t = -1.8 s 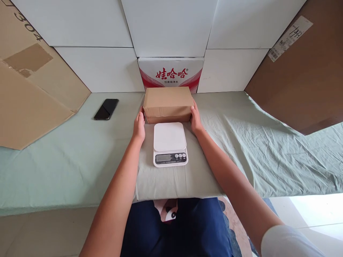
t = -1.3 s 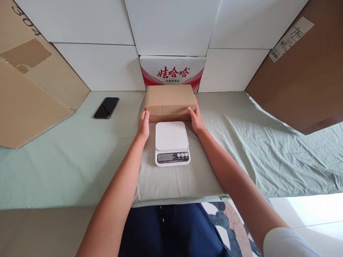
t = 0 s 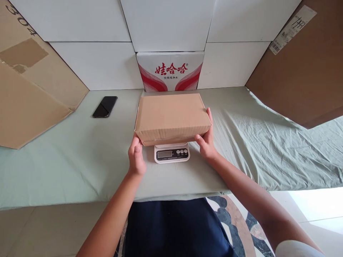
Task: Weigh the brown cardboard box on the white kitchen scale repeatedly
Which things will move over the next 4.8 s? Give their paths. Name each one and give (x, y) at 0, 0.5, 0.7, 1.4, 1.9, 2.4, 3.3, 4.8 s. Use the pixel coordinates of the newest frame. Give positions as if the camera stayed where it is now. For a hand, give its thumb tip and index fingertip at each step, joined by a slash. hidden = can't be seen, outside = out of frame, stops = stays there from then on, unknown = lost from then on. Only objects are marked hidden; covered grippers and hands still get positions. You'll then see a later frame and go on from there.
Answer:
small brown cardboard box: (172, 119) (171, 118) (171, 118) (171, 118) (171, 119) (168, 92) (169, 100) (172, 118)
left hand: (136, 146)/(146, 128) (135, 146)/(145, 128) (134, 146)/(146, 128) (134, 146)/(144, 127) (130, 146)/(143, 127) (137, 100)/(147, 97) (133, 104)/(140, 99) (137, 147)/(145, 128)
right hand: (195, 137)/(208, 108) (194, 138)/(207, 108) (194, 137)/(207, 108) (196, 136)/(207, 107) (198, 132)/(204, 109) (191, 96)/(198, 77) (193, 101)/(197, 89) (197, 138)/(205, 111)

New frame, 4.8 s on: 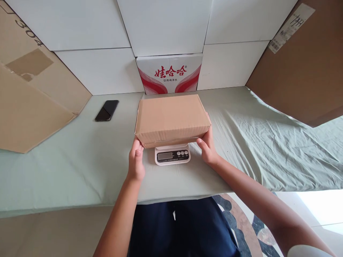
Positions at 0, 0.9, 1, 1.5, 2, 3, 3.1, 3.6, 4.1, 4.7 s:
small brown cardboard box: (172, 120) (173, 119) (173, 118) (170, 99) (169, 103) (166, 95) (166, 104) (170, 120) stops
left hand: (137, 149)/(146, 130) (138, 148)/(147, 129) (137, 144)/(147, 126) (143, 108)/(151, 102) (115, 108)/(123, 101) (130, 124)/(141, 108) (128, 138)/(139, 118) (132, 153)/(143, 131) (131, 154)/(141, 131) (124, 155)/(138, 130)
right hand: (197, 139)/(204, 112) (200, 138)/(206, 112) (202, 135)/(207, 109) (188, 104)/(194, 88) (206, 99)/(216, 88) (187, 123)/(201, 92) (189, 135)/(204, 101) (194, 143)/(206, 114) (203, 136)/(215, 110) (202, 136)/(207, 110)

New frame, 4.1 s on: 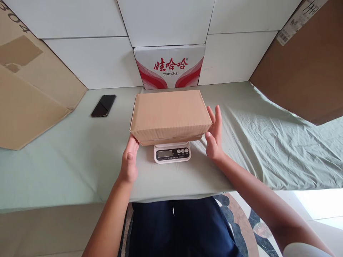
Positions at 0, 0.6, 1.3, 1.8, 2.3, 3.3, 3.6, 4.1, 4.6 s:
small brown cardboard box: (170, 117) (170, 117) (169, 89) (168, 98) (168, 99) (164, 87) (170, 112) (171, 116) (171, 117)
left hand: (129, 153)/(139, 128) (120, 154)/(136, 127) (130, 98)/(147, 93) (137, 105)/(149, 100) (115, 107)/(125, 97) (125, 119)/(136, 100) (125, 148)/(142, 127) (129, 148)/(145, 128) (125, 148)/(137, 125)
right hand: (205, 134)/(218, 106) (204, 133)/(210, 106) (193, 95)/(202, 73) (188, 102)/(192, 86) (205, 95)/(210, 86) (191, 117)/(206, 80) (197, 143)/(214, 111) unknown

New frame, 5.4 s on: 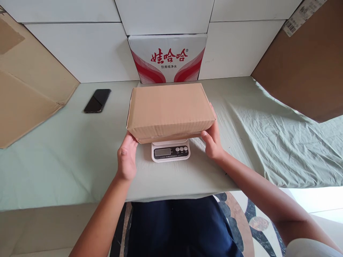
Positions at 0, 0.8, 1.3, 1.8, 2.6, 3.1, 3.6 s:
small brown cardboard box: (170, 112) (169, 75) (167, 92) (167, 91) (168, 84) (171, 112) (171, 113)
left hand: (123, 148)/(140, 127) (132, 96)/(145, 94) (130, 98)/(141, 97) (137, 101)/(146, 98) (127, 117)/(140, 104) (132, 148)/(141, 127) (136, 148)/(142, 128)
right hand: (202, 133)/(208, 104) (195, 99)/(209, 64) (194, 98)/(200, 77) unknown

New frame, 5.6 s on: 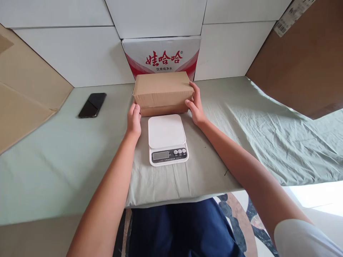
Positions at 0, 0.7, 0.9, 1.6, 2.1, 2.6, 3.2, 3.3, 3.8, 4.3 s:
small brown cardboard box: (163, 93) (165, 94) (165, 94) (164, 93) (164, 94) (163, 86) (171, 113) (170, 115) stops
left hand: (138, 105)/(145, 103) (129, 106)/(134, 99) (130, 106)/(135, 99) (136, 105)/(143, 101) (134, 105)/(143, 100) (130, 107)/(140, 98) (131, 156)/(138, 129) (129, 156)/(136, 130) (125, 155)/(132, 129) (126, 154)/(133, 128)
right hand: (184, 99)/(189, 79) (176, 151)/(172, 121) (176, 151)/(171, 120) (178, 107)/(182, 93) (179, 107)/(183, 95) (179, 109)/(188, 83) (192, 143)/(205, 110) (191, 144)/(204, 111) (196, 139)/(206, 106) (197, 137)/(204, 107)

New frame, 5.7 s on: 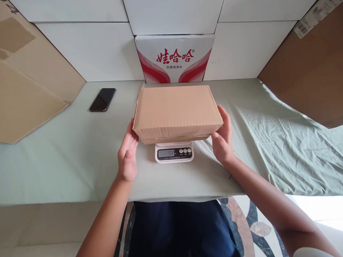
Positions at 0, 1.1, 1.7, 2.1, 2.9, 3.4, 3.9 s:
small brown cardboard box: (177, 114) (177, 114) (175, 76) (175, 92) (173, 94) (173, 92) (177, 102)
left hand: (129, 149)/(136, 122) (132, 151)/(138, 122) (132, 99)/(145, 90) (146, 103)/(154, 103) (122, 100)/(132, 94) (145, 102)/(152, 99) (138, 146)/(146, 120)
right hand: (212, 135)/(218, 106) (211, 135)/(218, 105) (201, 100)/(216, 68) (193, 101)/(203, 82) (207, 96)/(210, 87) (193, 101)/(191, 91) (201, 140)/(204, 115)

